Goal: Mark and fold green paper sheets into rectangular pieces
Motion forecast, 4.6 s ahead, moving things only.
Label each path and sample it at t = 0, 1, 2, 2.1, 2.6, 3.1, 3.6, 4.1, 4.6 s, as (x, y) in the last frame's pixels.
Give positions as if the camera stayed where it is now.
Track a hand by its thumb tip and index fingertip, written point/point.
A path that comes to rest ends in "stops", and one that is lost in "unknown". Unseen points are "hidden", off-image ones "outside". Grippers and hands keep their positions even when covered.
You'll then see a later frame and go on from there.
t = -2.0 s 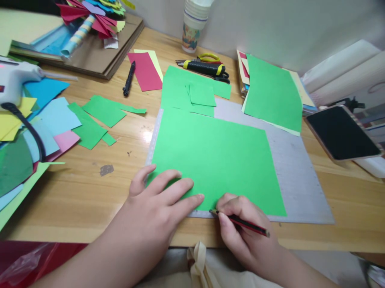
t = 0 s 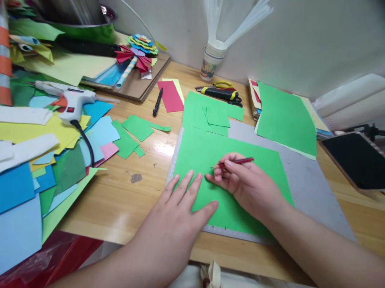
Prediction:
red and black pencil: (235, 162) (191, 141) (193, 144) (192, 144) (192, 145) (193, 145) (207, 126) (260, 165) (370, 222)
left hand: (196, 224)/(215, 205) (197, 235)/(215, 205) (196, 248)/(214, 204) (196, 248)/(214, 204) (196, 247)/(214, 205) (196, 244)/(214, 205) (194, 229)/(214, 206) (188, 211)/(212, 204) (191, 214)/(213, 203)
right hand: (224, 160)/(225, 164) (180, 151)/(185, 150) (182, 152)/(186, 153) (183, 153)/(186, 155) (183, 153)/(186, 154) (183, 153)/(187, 154) (193, 129)/(200, 131) (248, 166)/(248, 167) (346, 210)/(332, 204)

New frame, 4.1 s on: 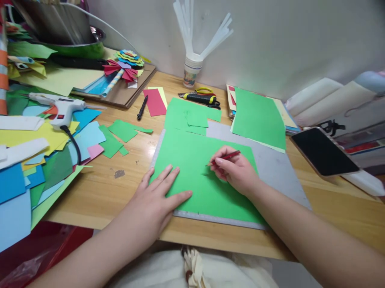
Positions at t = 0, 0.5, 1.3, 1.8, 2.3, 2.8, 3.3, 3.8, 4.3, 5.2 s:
large green paper sheet: (206, 172) (206, 172) (205, 174) (209, 173) (218, 175) (207, 171) (214, 169) (211, 160) (217, 176) (219, 178)
red and black pencil: (225, 158) (313, 199) (272, 230) (271, 228) (271, 226) (275, 229) (321, 207) outside (340, 144) (282, 174)
left hand: (167, 202)/(189, 195) (169, 203)/(189, 193) (147, 155)/(151, 148) (157, 147)/(158, 138) (186, 184)/(174, 158) (191, 176)/(183, 158) (226, 164)/(231, 142) (266, 109)/(263, 105) (204, 152)/(209, 146) (140, 227)/(148, 209)
right hand: (214, 158)/(218, 160) (296, 191)/(288, 188) (262, 227)/(251, 224) (261, 225)/(250, 225) (260, 224)/(251, 224) (264, 225)/(255, 221) (302, 196)/(305, 192) outside/(365, 120) (261, 169)/(262, 160) (248, 172)/(257, 161)

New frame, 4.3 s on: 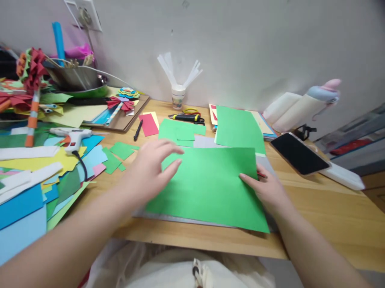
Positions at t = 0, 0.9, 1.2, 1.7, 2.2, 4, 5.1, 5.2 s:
large green paper sheet: (205, 184) (202, 184) (201, 182) (199, 182) (198, 182) (191, 183) stops
red and black pencil: (279, 147) (254, 176) (254, 175) (252, 175) (250, 174) (204, 161) (159, 158) (159, 159)
left hand: (180, 162)/(185, 157) (136, 235)/(142, 217) (135, 234)/(144, 217) (134, 234)/(142, 216) (134, 230)/(143, 216) (146, 205)/(151, 205) (153, 196)/(157, 192) (152, 195)/(156, 192)
right hand: (238, 173)/(240, 166) (229, 177)/(237, 167) (231, 177)/(241, 169) (230, 174)/(239, 169) (227, 176)/(236, 165) (187, 158)/(183, 158) (152, 165)/(153, 165) (152, 165)/(154, 166)

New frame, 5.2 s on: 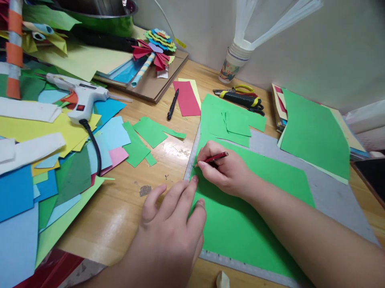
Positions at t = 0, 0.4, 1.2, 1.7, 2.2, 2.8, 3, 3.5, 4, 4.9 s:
red and black pencil: (212, 159) (211, 160) (212, 160) (213, 156) (247, 150) (285, 277) (285, 281) outside (301, 286) (285, 283)
left hand: (199, 216)/(201, 208) (199, 213)/(201, 208) (199, 214)/(202, 208) (200, 215)/(201, 208) (217, 224)/(204, 208) (225, 230)/(209, 208) (224, 230)/(207, 208) (228, 233)/(207, 207) (227, 233)/(205, 208) (230, 236)/(206, 208)
right hand: (199, 166)/(203, 168) (198, 165)/(203, 170) (198, 166)/(205, 170) (200, 161)/(207, 165) (232, 148)/(237, 153) (263, 271)/(270, 281) (263, 271)/(272, 283) outside (276, 269)/(277, 280) (259, 263)/(267, 282)

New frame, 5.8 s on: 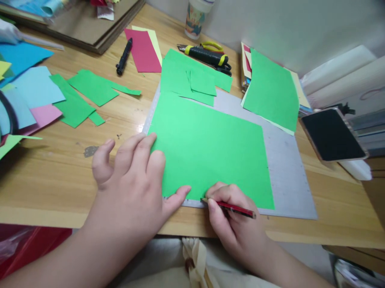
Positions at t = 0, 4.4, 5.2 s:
large green paper sheet: (211, 149) (206, 153) (205, 155)
red and black pencil: (229, 207) (287, 133) (287, 133)
right hand: (210, 202)/(213, 212) (260, 161)/(247, 156) (262, 161)/(249, 157)

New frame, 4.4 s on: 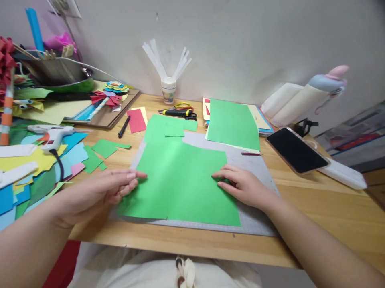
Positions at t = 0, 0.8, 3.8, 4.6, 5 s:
large green paper sheet: (182, 181) (181, 182) (183, 168) (181, 163) (181, 163)
right hand: (221, 182)/(213, 179) (222, 182)/(214, 180) (199, 242)/(176, 220) (165, 196)/(153, 183) (163, 205)/(154, 187)

